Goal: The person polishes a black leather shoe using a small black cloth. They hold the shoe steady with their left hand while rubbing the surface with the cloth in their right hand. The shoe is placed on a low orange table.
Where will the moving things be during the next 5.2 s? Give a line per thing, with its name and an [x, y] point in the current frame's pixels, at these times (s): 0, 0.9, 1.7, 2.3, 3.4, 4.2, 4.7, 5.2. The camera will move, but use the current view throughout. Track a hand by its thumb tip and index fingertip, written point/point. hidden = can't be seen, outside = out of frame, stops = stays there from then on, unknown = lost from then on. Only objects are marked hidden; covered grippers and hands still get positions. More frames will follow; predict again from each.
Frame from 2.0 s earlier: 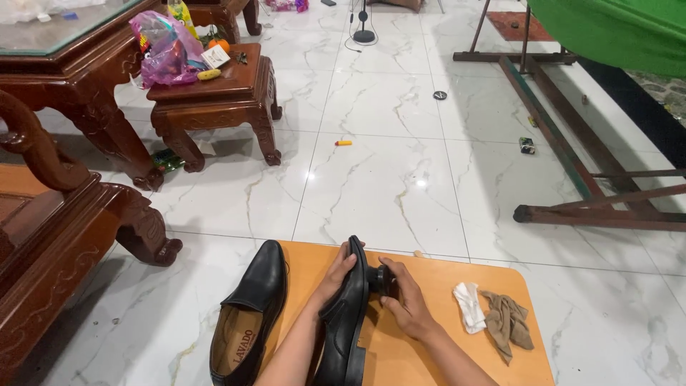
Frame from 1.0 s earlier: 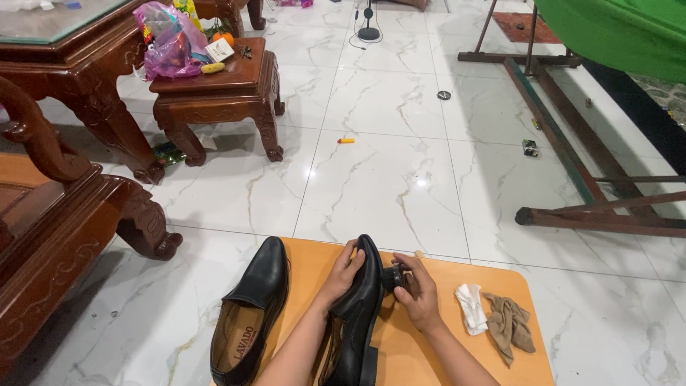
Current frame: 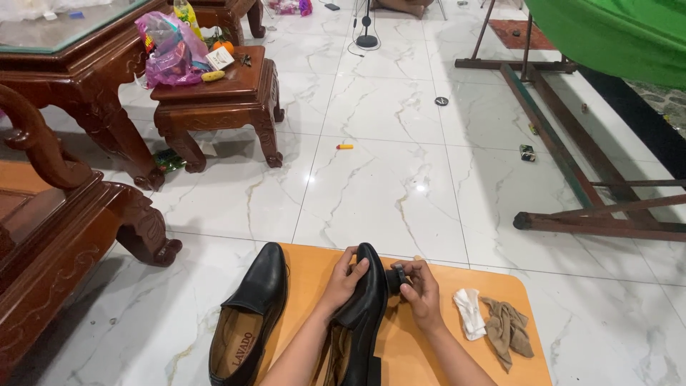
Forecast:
black leather loafer: [359, 320] [360, 319] [363, 314] [366, 314] [376, 328] stops
left hand: [366, 262]/[367, 251] [362, 260]/[369, 254] [361, 262]/[367, 254] [366, 266]/[365, 251] [366, 275]/[381, 253] stops
right hand: [402, 287]/[403, 272] [404, 284]/[404, 273] [406, 283]/[404, 272] [395, 290]/[404, 274] [383, 287]/[402, 288] [387, 291]/[390, 268] [389, 284]/[394, 261] [387, 291]/[390, 263]

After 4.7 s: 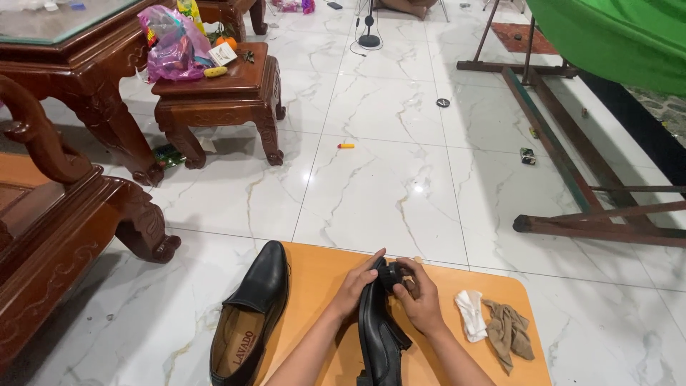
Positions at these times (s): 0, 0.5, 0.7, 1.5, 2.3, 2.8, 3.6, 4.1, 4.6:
small round black polishing pad: [392, 276] [391, 279] [393, 276] [390, 286] [390, 289] [392, 288] [396, 289] stops
right hand: [392, 285]/[396, 261] [390, 292]/[393, 263] [387, 290]/[393, 263] [382, 303]/[391, 269] [392, 287]/[389, 277] [396, 283]/[390, 277] [403, 286]/[393, 276] [399, 292]/[395, 278] [396, 292]/[396, 274]

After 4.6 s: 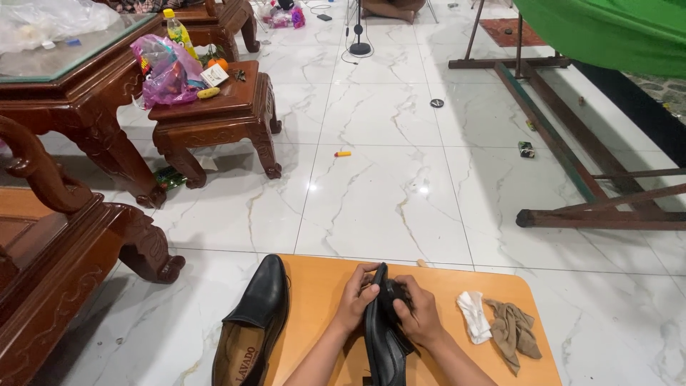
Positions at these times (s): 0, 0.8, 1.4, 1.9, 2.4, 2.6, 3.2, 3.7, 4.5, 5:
small round black polishing pad: [396, 297] [394, 299] [395, 298] [397, 290] [391, 306] [393, 300] [391, 292] [391, 299] [390, 309] [390, 310]
right hand: [393, 300]/[393, 282] [393, 303]/[392, 285] [392, 302]/[393, 284] [399, 290]/[399, 279] [391, 311]/[390, 291] [394, 303]/[392, 286] [395, 302]/[386, 274] [387, 308]/[383, 282] [389, 326]/[405, 313] [389, 323]/[403, 313]

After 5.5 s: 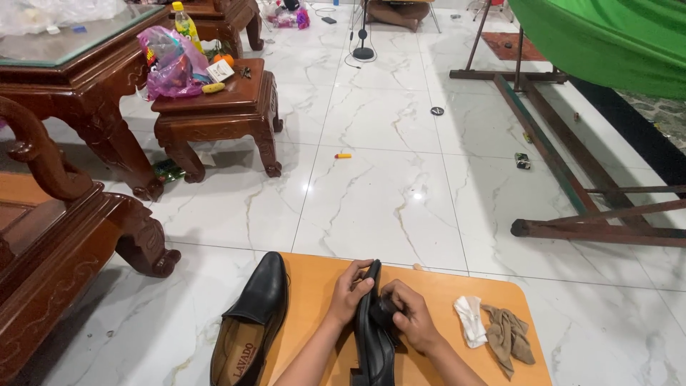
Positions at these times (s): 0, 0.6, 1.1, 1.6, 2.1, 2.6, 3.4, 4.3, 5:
small round black polishing pad: [386, 310] [386, 308] [387, 312] [387, 312] [386, 309] [385, 307] [383, 307] [385, 289] [383, 286]
right hand: [395, 315]/[402, 312] [391, 304]/[395, 310] [397, 308]/[382, 302] [394, 319]/[402, 314] [391, 310]/[383, 300] [389, 307]/[383, 298] [389, 314]/[397, 311] [387, 301]/[393, 273] [380, 303]/[389, 268]

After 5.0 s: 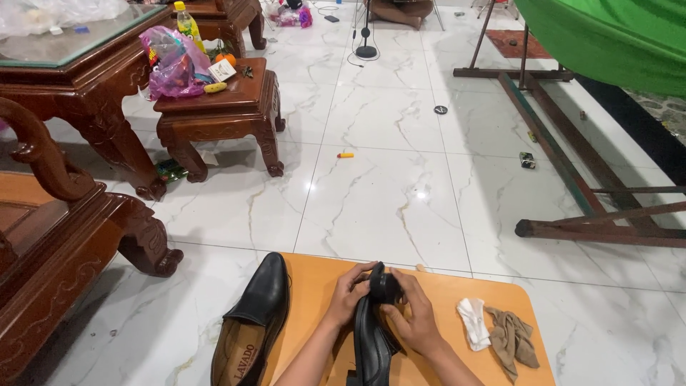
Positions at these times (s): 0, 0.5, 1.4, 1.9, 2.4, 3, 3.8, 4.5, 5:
right hand: [381, 305]/[390, 269] [394, 291]/[401, 264] [379, 315]/[388, 281] [388, 295]/[400, 266] [384, 303]/[391, 270] [387, 296]/[393, 263] [387, 301]/[393, 267] [390, 299]/[395, 267] [386, 305]/[391, 271]

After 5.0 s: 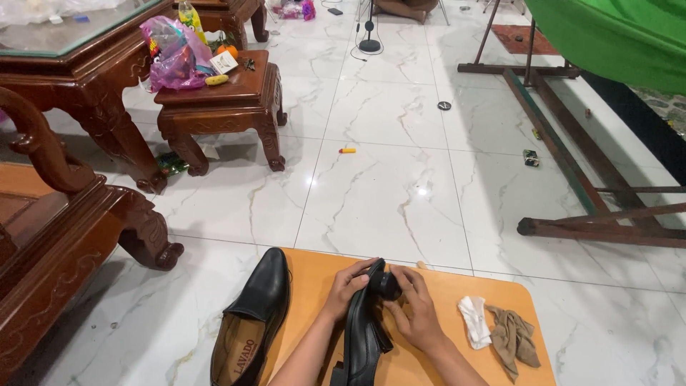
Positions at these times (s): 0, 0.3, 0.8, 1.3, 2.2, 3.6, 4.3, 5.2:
small round black polishing pad: [386, 285] [382, 290] [381, 294] [380, 299] [385, 309] [391, 315] stops
right hand: [386, 301]/[391, 267] [383, 308]/[386, 273] [379, 315]/[380, 278] [387, 316]/[373, 275] [390, 313]/[374, 290] [391, 314]/[391, 302] [387, 317]/[383, 302] [387, 314]/[382, 302]

